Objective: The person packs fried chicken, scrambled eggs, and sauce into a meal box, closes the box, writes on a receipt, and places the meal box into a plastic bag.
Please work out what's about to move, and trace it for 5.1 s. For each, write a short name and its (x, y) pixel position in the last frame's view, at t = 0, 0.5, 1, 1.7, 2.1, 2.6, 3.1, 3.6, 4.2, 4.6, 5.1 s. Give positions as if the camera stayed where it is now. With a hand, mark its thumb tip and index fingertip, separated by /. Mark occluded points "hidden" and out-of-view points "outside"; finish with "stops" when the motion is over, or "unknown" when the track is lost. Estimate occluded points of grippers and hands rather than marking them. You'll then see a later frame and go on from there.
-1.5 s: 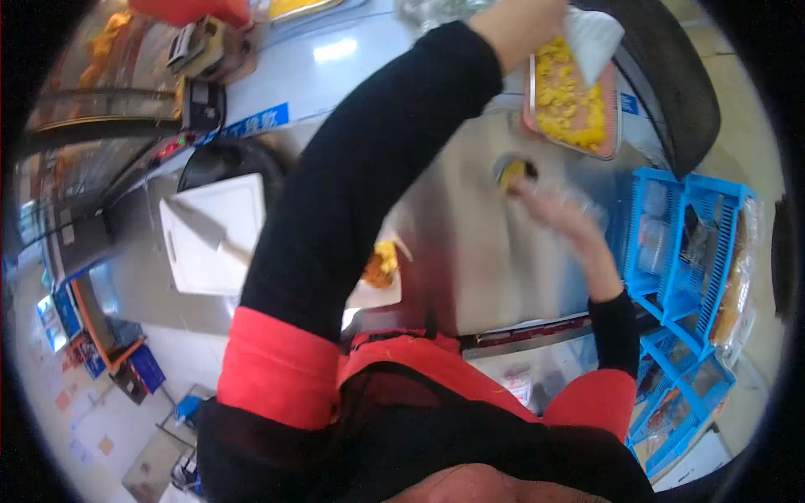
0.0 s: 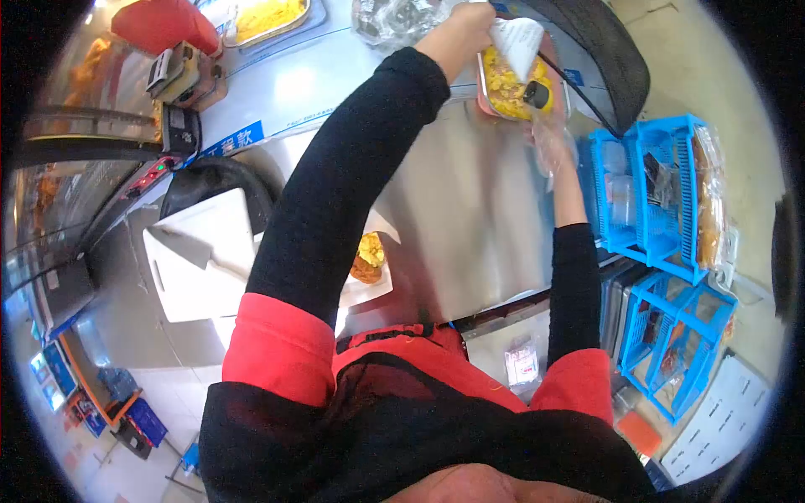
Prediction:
white paper receipt: (517, 44) (531, 47) (527, 49) (503, 102) (373, 158) (202, 348) (313, 419) (533, 451) (495, 424) (457, 419) (313, 331)
black mesh food cover: (597, 57) (596, 54) (592, 50) (554, 73) (535, 75) stops
clear plastic glove: (552, 145) (398, 272) (411, 293) (441, 286) (436, 299) (343, 394) (427, 427) (523, 457) (577, 459) (524, 396) (329, 340)
left hand: (498, 10)/(508, 11) (507, 15)/(515, 13) (501, 17)/(511, 15) (479, 70)/(479, 67) (377, 125)/(402, 90) (172, 347)/(190, 272) (272, 397)/(397, 400) (543, 456)/(590, 425) (504, 437)/(513, 408) (461, 424)/(463, 416) (296, 332)/(284, 321)
right hand: (533, 109)/(528, 113) (370, 267)/(366, 256) (386, 285)/(383, 274) (422, 261)/(420, 248) (418, 276)/(415, 274) (296, 358)/(298, 353) (434, 399)/(424, 392) (546, 439)/(545, 430) (599, 445)/(600, 438) (542, 379)/(564, 366) (329, 358)/(329, 334)

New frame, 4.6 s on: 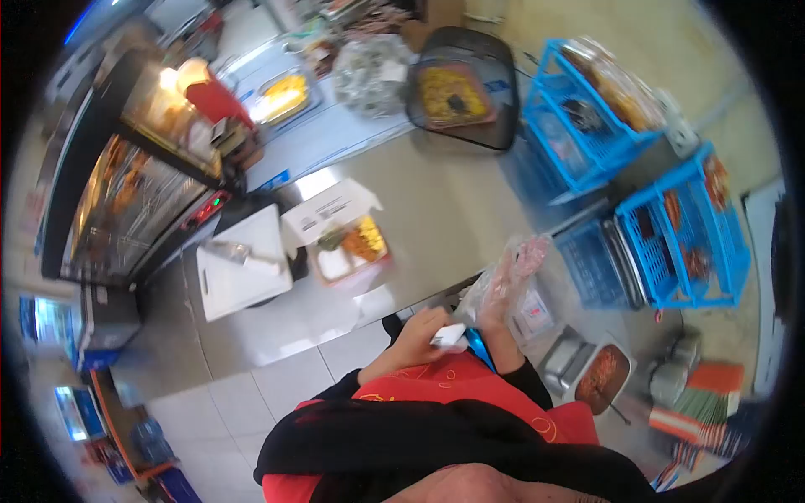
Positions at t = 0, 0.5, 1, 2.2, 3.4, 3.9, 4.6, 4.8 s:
white paper receipt: (449, 336) (318, 236) (238, 176) (324, 169) (327, 169) (317, 169) (399, 238) (402, 239)
steel pan of orange-brown sauce: hidden outside outside outside outside (370, 4) (459, 188) (466, 188)
clear plastic glove: (503, 283) (312, 252) (228, 160) (329, 166) (331, 168) (311, 180) (337, 174) (337, 174)
left hand: (457, 346)/(453, 329) (298, 241)/(289, 228) (233, 172)/(226, 164) (323, 168)/(310, 153) (325, 170)/(311, 154) (313, 165)/(308, 160) (391, 198)/(418, 201) (402, 215)/(420, 219)
right hand: (506, 251)/(526, 237) (325, 280)/(324, 256) (305, 212)/(303, 210) outside outside (392, 5)/(390, 6) (475, 210)/(476, 206) (487, 228)/(493, 222)

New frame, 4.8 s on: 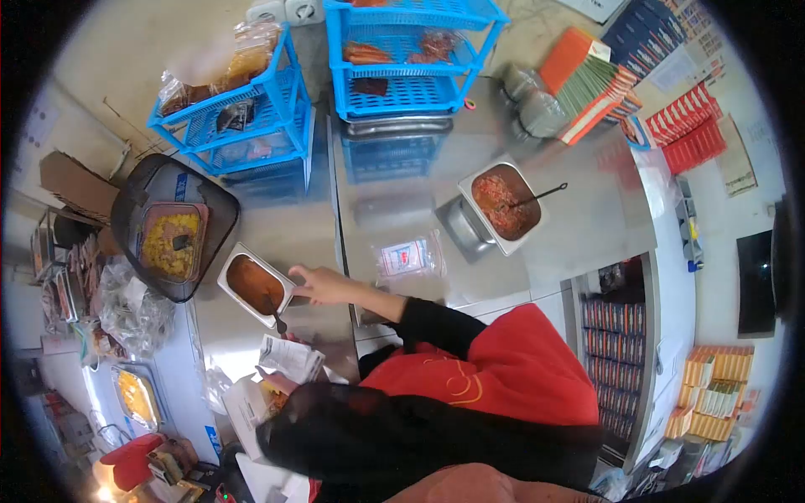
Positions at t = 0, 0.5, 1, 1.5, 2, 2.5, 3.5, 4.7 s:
white paper receipt: (291, 360) (274, 345) stops
metal sauce ladle with dark handle: (275, 316) (275, 316) (275, 316) (275, 316) (275, 316) (275, 316) (275, 316) (264, 301)
small clear zip bag: hidden hidden hidden (452, 262) (350, 250) (308, 319) (286, 349) (236, 438)
left hand: (266, 359)/(274, 339) (325, 320)/(292, 313) (429, 277)/(432, 240) (421, 268)/(421, 235) (345, 249)/(343, 253) (306, 322)/(299, 328) (282, 365)/(276, 360) (223, 440)/(226, 419)
right hand: (298, 289)/(295, 276) (448, 259)/(442, 252) (431, 259)/(431, 257) (468, 248)/(466, 245) (367, 245)/(358, 231) (322, 313)/(318, 310) (287, 327)/(299, 328) (266, 324)/(255, 321)

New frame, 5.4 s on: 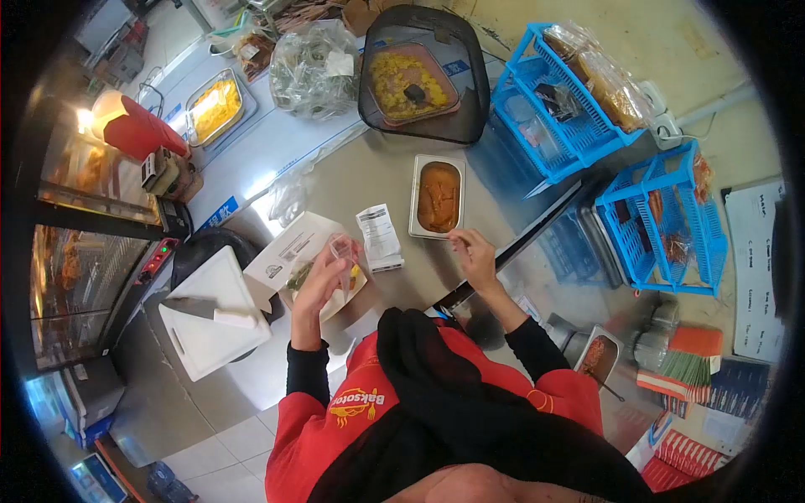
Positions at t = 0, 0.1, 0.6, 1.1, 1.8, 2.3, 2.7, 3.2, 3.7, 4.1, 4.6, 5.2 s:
metal sauce ladle with dark handle: (443, 224) (435, 224) (461, 190) (433, 227) (466, 208) (461, 213) (470, 214) (463, 201) (450, 211) (463, 231) (448, 220) (461, 229)
small clear zip bag: (342, 259) (347, 259) (332, 266) (323, 260) (323, 261) (332, 247) (353, 253) (359, 253) stops
left hand: (341, 260)/(350, 245) (349, 262)/(357, 246) (327, 262)/(343, 247) (316, 255)/(330, 240) (312, 256)/(332, 242) (344, 252)/(344, 236) (367, 259)/(355, 241) (374, 260)/(361, 241) (366, 264)/(353, 246) (372, 265)/(359, 246) stops
right hand: (458, 234)/(455, 232) (448, 233)/(445, 227) (475, 183)/(468, 189) (444, 234)/(442, 229) (475, 200)/(469, 206) (478, 236)/(476, 231) (508, 219)/(493, 219) (480, 212)/(475, 209) (457, 234)/(456, 226) (476, 248)/(474, 245) (463, 252)/(465, 249) (485, 241)/(471, 246)

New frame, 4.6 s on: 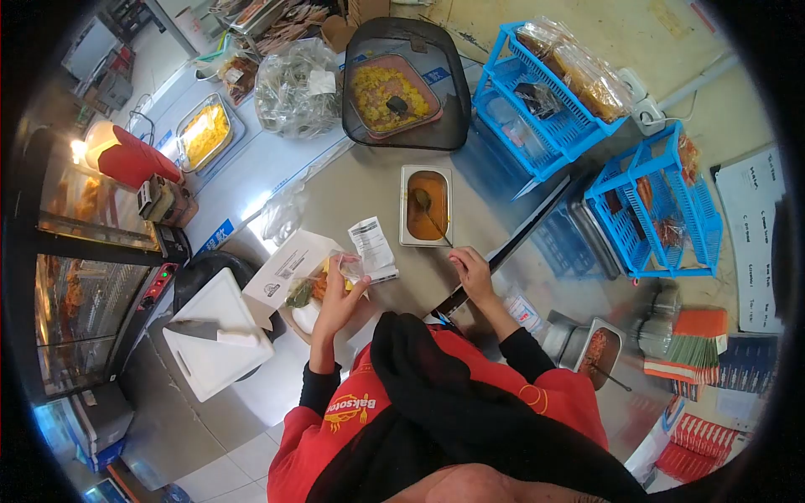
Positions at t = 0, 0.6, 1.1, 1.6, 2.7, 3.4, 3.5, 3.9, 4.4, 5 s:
metal sauce ladle with dark handle: (438, 228) (451, 235) (445, 217) (455, 204) (454, 209) (457, 212) (459, 210) (477, 179) stops
small clear zip bag: (351, 270) (351, 270) (355, 270) (355, 268) (366, 255) (370, 252) (375, 243) (408, 194) (421, 184) (421, 182)
left hand: (366, 279)/(353, 261) (368, 279)/(355, 261) (368, 278)/(355, 260) (370, 277)/(356, 259) (384, 261)/(362, 240) (386, 259)/(365, 239) (392, 250)/(370, 229) (420, 198)/(398, 176) (437, 183)/(414, 163) (438, 184)/(415, 163)
right hand: (454, 257)/(456, 254) (474, 245)/(461, 250) (463, 233)/(459, 226) (482, 211)/(468, 209) (484, 218)/(470, 217) (499, 230)/(485, 225) (503, 229)/(489, 224) (536, 208)/(519, 202) (543, 202)/(523, 194) (543, 206)/(519, 199)

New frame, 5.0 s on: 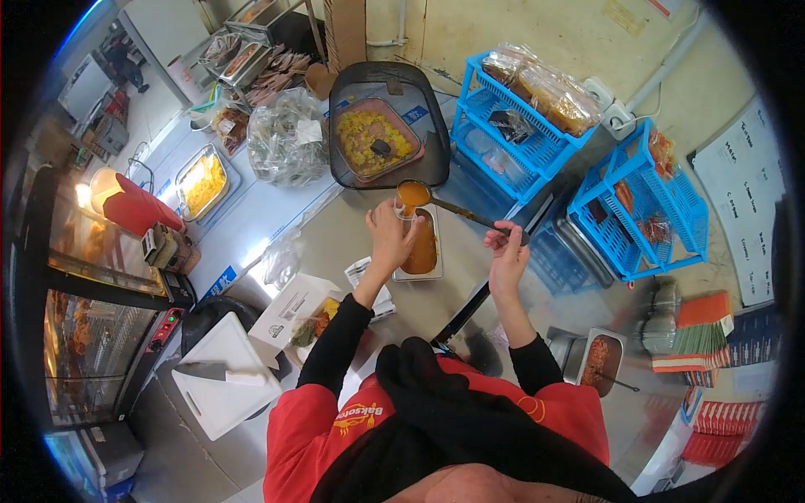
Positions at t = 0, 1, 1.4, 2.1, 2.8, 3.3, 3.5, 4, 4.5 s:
white paper receipt: (374, 292) (374, 292) (374, 292) (374, 292) (374, 292) (365, 285) (372, 284) (395, 305) (466, 440)
white cardboard meal box: (303, 324) (303, 324) (303, 324) (303, 324) (303, 324) (315, 334) (320, 328) (319, 330) (376, 354)
metal sauce ladle with dark handle: (455, 209) (455, 217) (436, 241) (438, 253) stops
small clear zip bag: (406, 220) (404, 220) (382, 245) (324, 329) (325, 357) (335, 344) (335, 344) (334, 342) (399, 401)
left hand: (421, 220)/(398, 203) (418, 220)/(397, 205) (398, 237)/(375, 222) (305, 330)/(307, 329) (313, 366)/(315, 364) (311, 374)/(301, 365) (311, 368)/(305, 365) (293, 361)/(289, 348) (407, 377)/(411, 362)
right hand: (519, 227)/(497, 225) (498, 237)/(481, 234) (470, 240)/(469, 233) (328, 320)/(328, 315) (334, 357)/(335, 350) (357, 317)/(358, 309) (372, 302)/(376, 288) (388, 315)/(397, 310) (482, 459)/(489, 457)

